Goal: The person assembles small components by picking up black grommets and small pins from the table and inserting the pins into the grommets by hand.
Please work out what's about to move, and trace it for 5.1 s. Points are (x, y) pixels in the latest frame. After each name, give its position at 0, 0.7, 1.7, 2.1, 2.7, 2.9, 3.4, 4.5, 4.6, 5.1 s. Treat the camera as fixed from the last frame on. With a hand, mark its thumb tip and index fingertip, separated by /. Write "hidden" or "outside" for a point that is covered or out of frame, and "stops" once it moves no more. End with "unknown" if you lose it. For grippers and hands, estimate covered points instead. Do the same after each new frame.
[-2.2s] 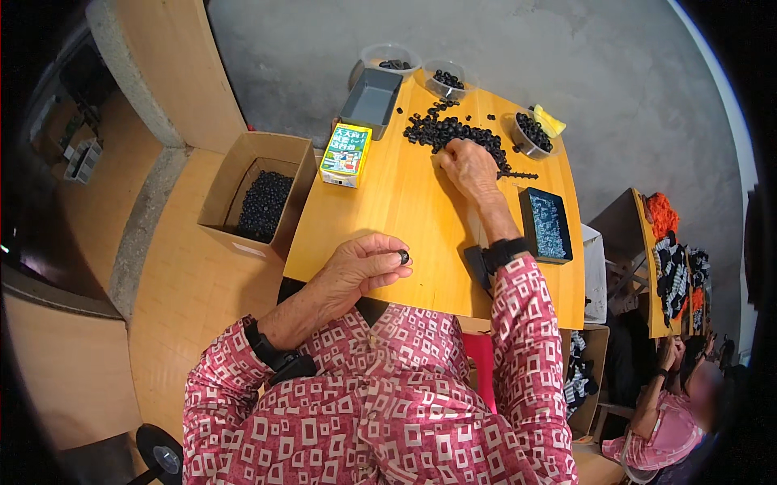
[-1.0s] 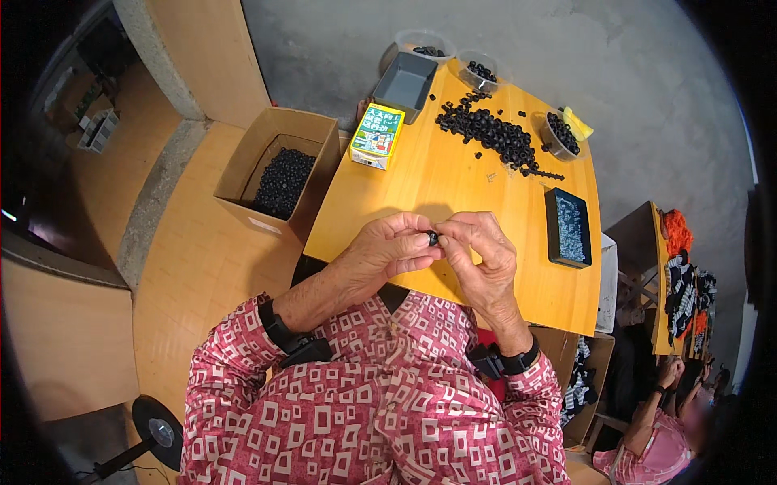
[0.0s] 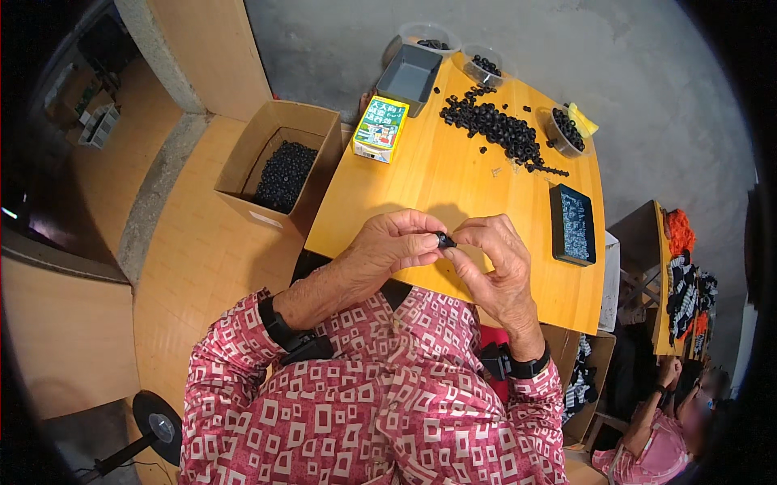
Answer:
round black grommet: (441, 240) (445, 248) (454, 265) (453, 268) (453, 266) (453, 264) (451, 268) (451, 267) (450, 267) (451, 261)
small black pin: (450, 242) (464, 254) (460, 263) (464, 266) (468, 265) (467, 264) (459, 267) (461, 265) (460, 265) hidden
left hand: (433, 240)/(440, 230) (439, 248)/(447, 239) (445, 260)/(454, 257) (446, 266)/(455, 260) (446, 269)/(457, 256) (446, 268)/(458, 256) (443, 271)/(453, 261) (444, 273)/(454, 249) (444, 274)/(454, 250) (442, 261)/(447, 248)
right hand: (454, 253)/(461, 238) (466, 262)/(471, 249) (457, 272)/(464, 252) (465, 276)/(472, 258) (466, 273)/(474, 259) (466, 274)/(474, 258) (462, 276)/(466, 258) (466, 274)/(466, 258) (465, 274)/(465, 257) (449, 273)/(460, 249)

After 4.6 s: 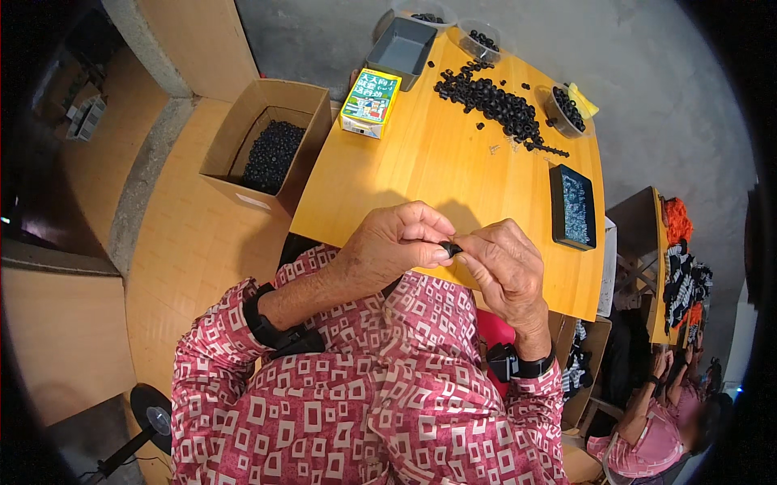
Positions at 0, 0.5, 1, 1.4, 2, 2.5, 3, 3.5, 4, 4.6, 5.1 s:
round black grommet: (446, 250) (446, 243) (446, 239) (445, 239) (440, 239) (440, 229) (447, 236) (443, 244) (447, 241) stops
left hand: (439, 256)/(449, 231) (437, 243)/(442, 229) (440, 240)/(446, 236) (441, 228)/(447, 233) (435, 243)/(440, 242) (434, 226)/(442, 230) (440, 235)/(444, 238) (436, 246)/(438, 244) (440, 240)/(445, 241) stops
right hand: (461, 257)/(462, 239) (444, 256)/(456, 230) (439, 256)/(452, 219) (437, 249)/(451, 218) (438, 249)/(450, 226) (433, 252)/(454, 208) (440, 245)/(455, 222) (438, 248)/(458, 251) (449, 257)/(459, 239) (454, 251)/(456, 239) (437, 254)/(451, 221)

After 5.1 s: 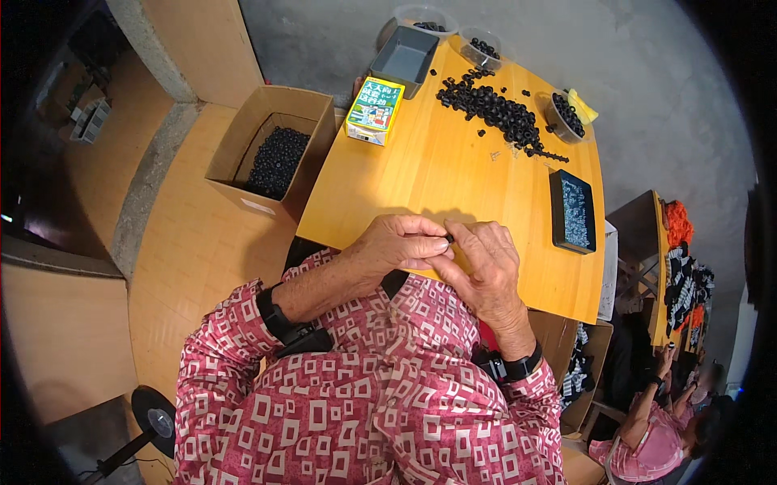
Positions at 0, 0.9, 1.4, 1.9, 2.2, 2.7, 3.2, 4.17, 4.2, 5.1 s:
left hand: (442, 242)/(447, 241) (440, 238)/(444, 239) (438, 240)/(439, 243) (437, 244)/(438, 243) (438, 246)/(441, 248) (442, 240)/(445, 240) (438, 248)/(438, 253) (438, 249)/(432, 255) (438, 249)/(431, 256) (423, 188)/(446, 206)
right hand: (440, 258)/(453, 226) (441, 254)/(450, 226) (435, 257)/(446, 225) (433, 260)/(449, 236) (432, 263)/(448, 234) (437, 257)/(451, 226) (437, 258)/(450, 235) (436, 256)/(450, 241) (436, 256)/(451, 242) (440, 230)/(455, 230)

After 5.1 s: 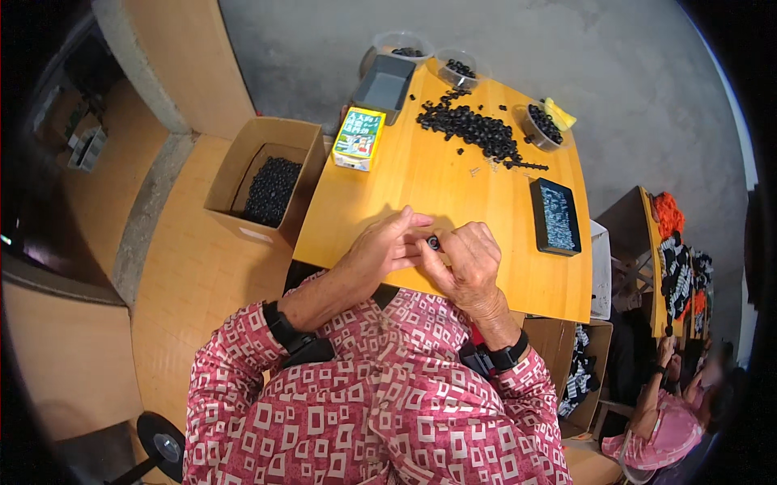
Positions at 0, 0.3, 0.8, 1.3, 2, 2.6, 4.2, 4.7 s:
round black grommet: (433, 244) (430, 241) (376, 207) hidden hidden hidden hidden hidden
left hand: (407, 208)/(431, 223) (421, 242)/(425, 228) (365, 201)/(376, 191) (226, 135)/(222, 128) (345, 156)/(358, 150) (395, 208)/(407, 205) unknown
right hand: (426, 245)/(438, 244) (427, 247)/(439, 234) (420, 246)/(428, 227) (437, 244)/(437, 232) (490, 148)/(491, 144) (467, 136)/(471, 130) (451, 187)/(450, 177) (453, 191)/(454, 187)

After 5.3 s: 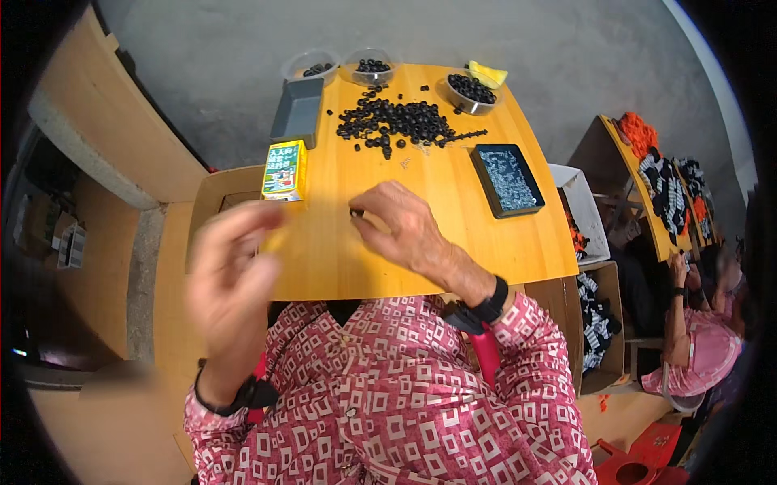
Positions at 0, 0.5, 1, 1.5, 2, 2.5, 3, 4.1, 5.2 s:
round black grommet: (356, 212) (336, 251) (342, 257) (343, 256) (352, 259) (356, 261) (356, 256) (354, 256) (346, 255)
tiny metal spring: (406, 164) (406, 164) (406, 164) (411, 154) (349, 265) (351, 260) (353, 256) hidden hidden
left hand: (264, 273)/(255, 231) (326, 248)/(337, 237) (334, 254)/(340, 253) (336, 256)/(341, 251) (342, 262)/(348, 251) (346, 262)/(353, 254) (346, 258)/(357, 250) (343, 257)/(354, 249) (338, 257)/(348, 249)
right hand: (358, 222)/(357, 209) (345, 258)/(333, 239) (413, 156)/(410, 151) (415, 156)/(415, 151) (368, 262)/(366, 252) (365, 266)/(363, 257) (368, 261)/(367, 249) (362, 266)/(358, 253) (365, 140)/(369, 133)

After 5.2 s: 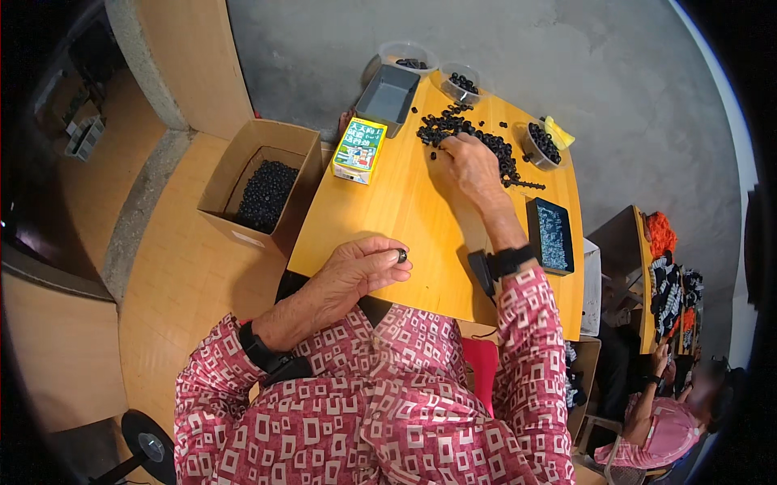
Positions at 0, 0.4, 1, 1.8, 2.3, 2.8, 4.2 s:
round black grommet: (401, 256) (397, 252) (394, 242) (398, 245) (398, 245) (399, 246) (415, 263)
small black pin: (433, 155) (426, 184) (410, 248) (405, 255) (406, 259) (408, 261) (421, 265)
left hand: (394, 255)/(403, 251) (389, 251)/(398, 245) (387, 241)/(395, 237) (397, 249)/(398, 241) (398, 252)/(398, 243) (399, 255)/(400, 243) (406, 264)/(416, 259)
right hand: (443, 153)/(448, 148) (423, 165)/(425, 164) (417, 257)/(417, 242) (409, 261)/(415, 250) (408, 267)/(414, 251) (412, 269)/(416, 254) (427, 273)/(430, 259)

